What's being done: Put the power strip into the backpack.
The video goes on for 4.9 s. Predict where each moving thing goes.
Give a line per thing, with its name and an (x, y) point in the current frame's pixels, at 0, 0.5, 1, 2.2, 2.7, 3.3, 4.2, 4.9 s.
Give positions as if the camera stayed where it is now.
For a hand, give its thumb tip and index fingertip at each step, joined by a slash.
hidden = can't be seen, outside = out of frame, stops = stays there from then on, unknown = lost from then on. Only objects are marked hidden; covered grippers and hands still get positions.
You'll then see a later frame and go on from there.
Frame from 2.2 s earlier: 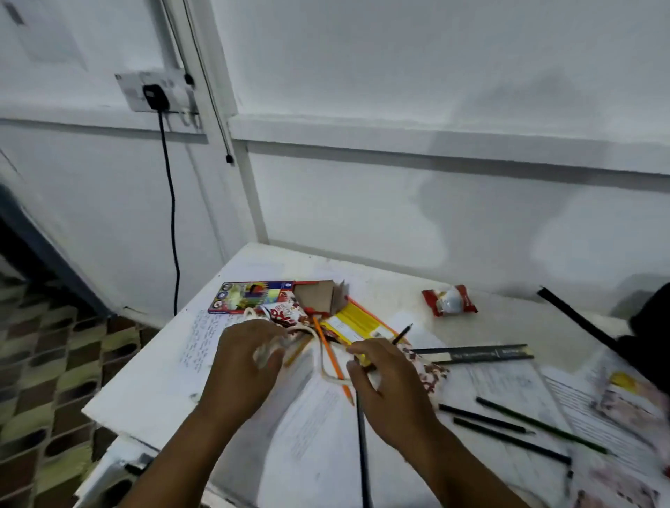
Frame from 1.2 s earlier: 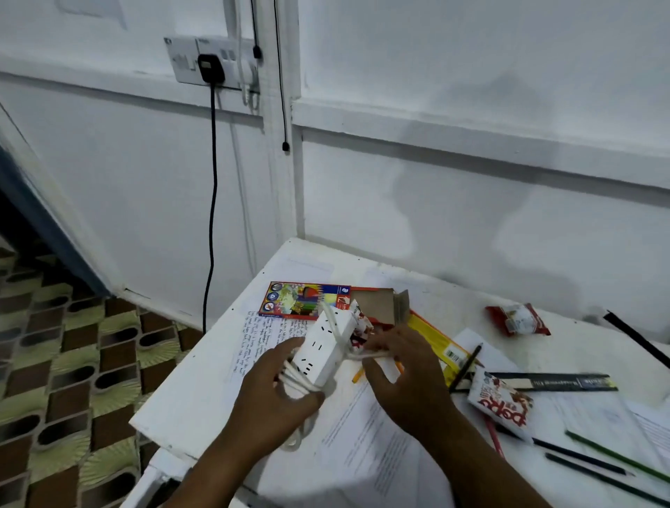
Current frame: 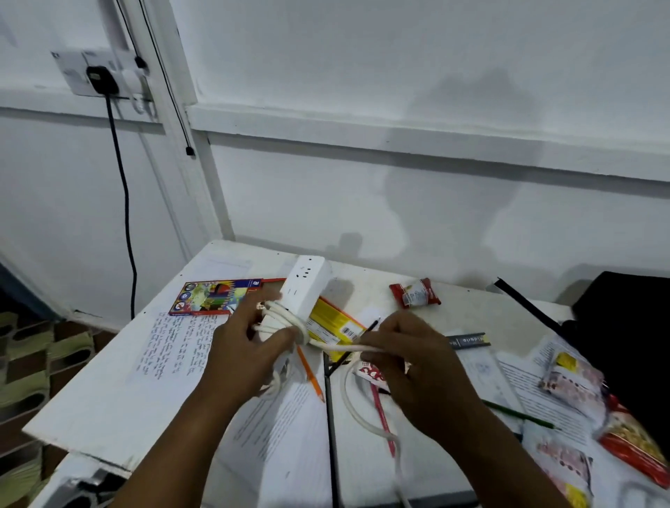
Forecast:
white power strip with cord: (290, 312) (317, 347) (254, 334) (258, 324) (267, 332) (286, 335) (301, 318) (320, 309)
left hand: (294, 338)/(284, 298) (300, 353)/(300, 333) (239, 336)/(279, 310) (266, 326)/(268, 317) (259, 331)/(281, 326) (278, 330)/(299, 328) (297, 307)/(312, 309) (277, 322)/(305, 285)
right hand: (367, 348)/(355, 340) (402, 323)/(390, 313) (340, 293)/(325, 289) (347, 327)/(326, 320) (336, 313)/(344, 287) (334, 334)/(350, 281) (303, 327)/(351, 300) (323, 330)/(399, 279)

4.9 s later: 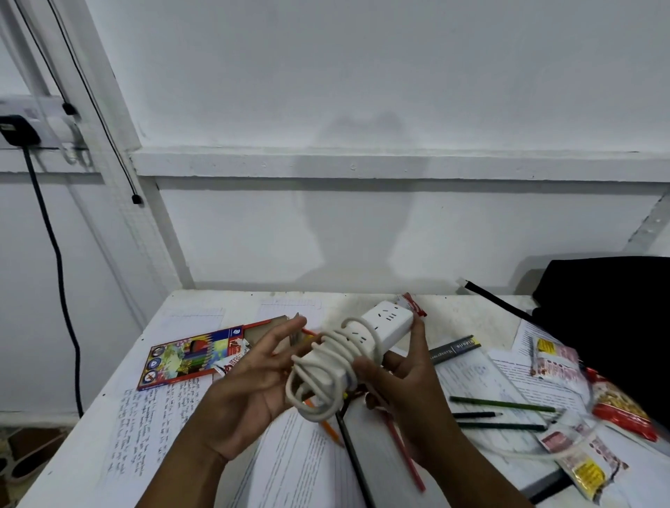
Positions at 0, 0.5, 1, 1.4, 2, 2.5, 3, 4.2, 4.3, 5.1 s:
white power strip with cord: (349, 351) (354, 343) (349, 345) (348, 344) (305, 325) (346, 372) (412, 395) (375, 363) (368, 358) (400, 375)
left hand: (298, 374)/(311, 326) (305, 336)/(325, 318) (329, 335)/(337, 326) (330, 341)/(329, 310) (296, 326)/(291, 317) (338, 369)/(333, 350) (382, 390)/(387, 368) (372, 364)/(364, 346) (369, 358)/(354, 344) (394, 370)/(390, 350)
right hand: (348, 371)/(405, 302) (349, 364)/(412, 295) (352, 356)/(402, 293) (350, 357)/(408, 292) (359, 389)/(356, 353) (409, 335)/(413, 325) (487, 367)/(453, 336) (392, 420)/(391, 394) (415, 425)/(405, 404) (472, 391)/(450, 379)

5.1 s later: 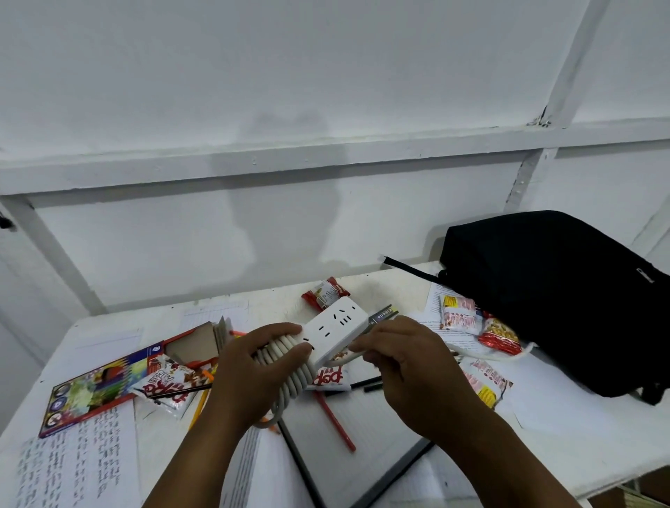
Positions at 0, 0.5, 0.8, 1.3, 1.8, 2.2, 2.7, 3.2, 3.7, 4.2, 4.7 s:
white power strip with cord: (309, 351) (322, 374) (326, 374) (350, 342) (334, 337) (302, 332) (333, 361) (335, 372) (344, 353) (394, 338) (443, 325)
left hand: (305, 348)/(300, 331) (305, 369)/(318, 347) (305, 374)/(319, 353) (333, 342)/(331, 313) (327, 339)/(319, 315) (292, 332)/(287, 316) (324, 363)/(325, 336) (317, 375)/(325, 346) (329, 360)/(330, 333) (378, 344)/(375, 320) (485, 326)/(459, 300)
right hand: (369, 351)/(350, 345) (360, 331)/(359, 319) (379, 341)/(365, 310) (364, 350)/(359, 348) (346, 351)/(352, 349) (402, 361)/(396, 354) (397, 313)/(382, 318) (385, 319)/(376, 319) (373, 360)/(380, 335) (440, 341)/(418, 350) (536, 381)/(529, 350)

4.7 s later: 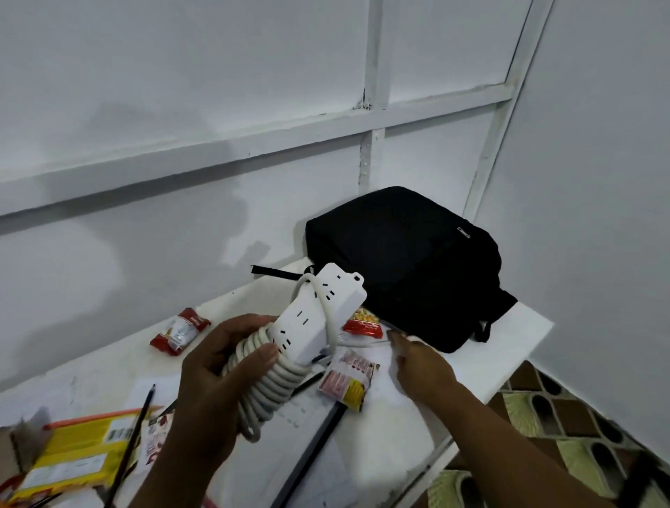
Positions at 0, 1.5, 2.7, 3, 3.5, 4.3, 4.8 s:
white power strip with cord: (290, 340) (247, 350) (145, 389) (143, 402) (127, 432) (94, 444) (95, 419)
left hand: (278, 362)/(272, 326) (216, 371)/(226, 330) (117, 406)/(118, 371) (97, 419)/(101, 387) (80, 460)/(108, 403) (56, 468)/(93, 403) (69, 441)/(91, 374)
right hand: (398, 355)/(390, 327) (387, 379)/(380, 369) (281, 463)/(278, 445) (253, 494)/(251, 474) (237, 415)/(243, 369) (138, 419)/(159, 388) (96, 432)/(132, 446)

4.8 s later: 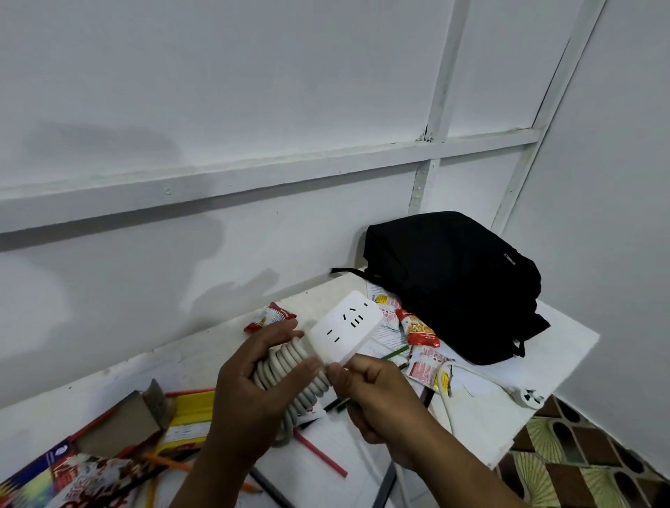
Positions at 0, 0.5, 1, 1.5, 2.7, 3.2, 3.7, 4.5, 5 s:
white power strip with cord: (312, 358) (312, 365) (277, 354) (312, 399) (318, 363) (317, 360) (271, 352) (320, 386) (317, 369)
left hand: (311, 368)/(297, 326) (317, 372)/(305, 338) (284, 362)/(273, 335) (307, 401)/(314, 361) (314, 367)/(314, 328) (319, 357)/(317, 327) (276, 351)/(271, 324) (305, 381)/(317, 344) (310, 366)/(309, 334)
right hand: (325, 364)/(328, 386) (328, 369)/(337, 396) (365, 373)/(350, 364) (359, 355)/(362, 324) (342, 373)/(346, 393) (341, 368)/(337, 380) (376, 360)/(358, 355) (405, 316)/(369, 307) (347, 357)/(340, 371)

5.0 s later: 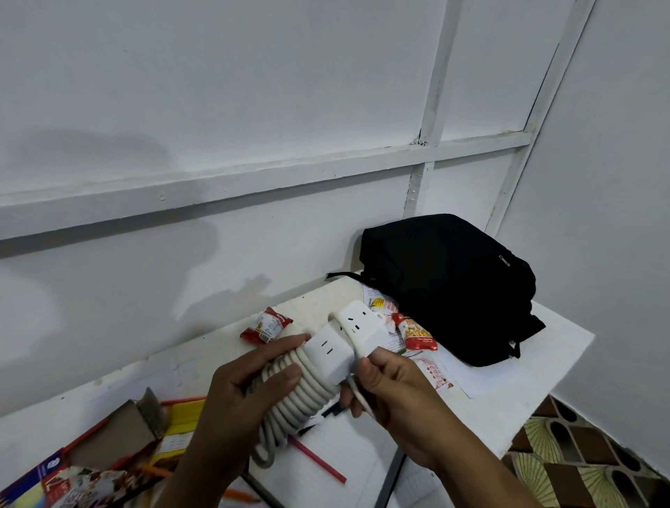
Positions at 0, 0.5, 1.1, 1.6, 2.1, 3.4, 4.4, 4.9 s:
white power strip with cord: (314, 375) (309, 367) (284, 361) (319, 392) (314, 371) (303, 372) (347, 352) (390, 366)
left hand: (307, 373)/(306, 340) (296, 367)/(309, 336) (282, 363)/(283, 336) (304, 391)/(314, 355) (296, 372)/(304, 339) (297, 373)/(300, 338) (329, 351)/(338, 324) (350, 355)/(387, 342)
right hand: (344, 363)/(338, 377) (328, 378)/(343, 398) (385, 375)/(363, 381) (376, 333)/(355, 319) (350, 351)/(331, 361) (365, 372)/(357, 346) (358, 344)/(370, 307) (389, 356)/(420, 318)

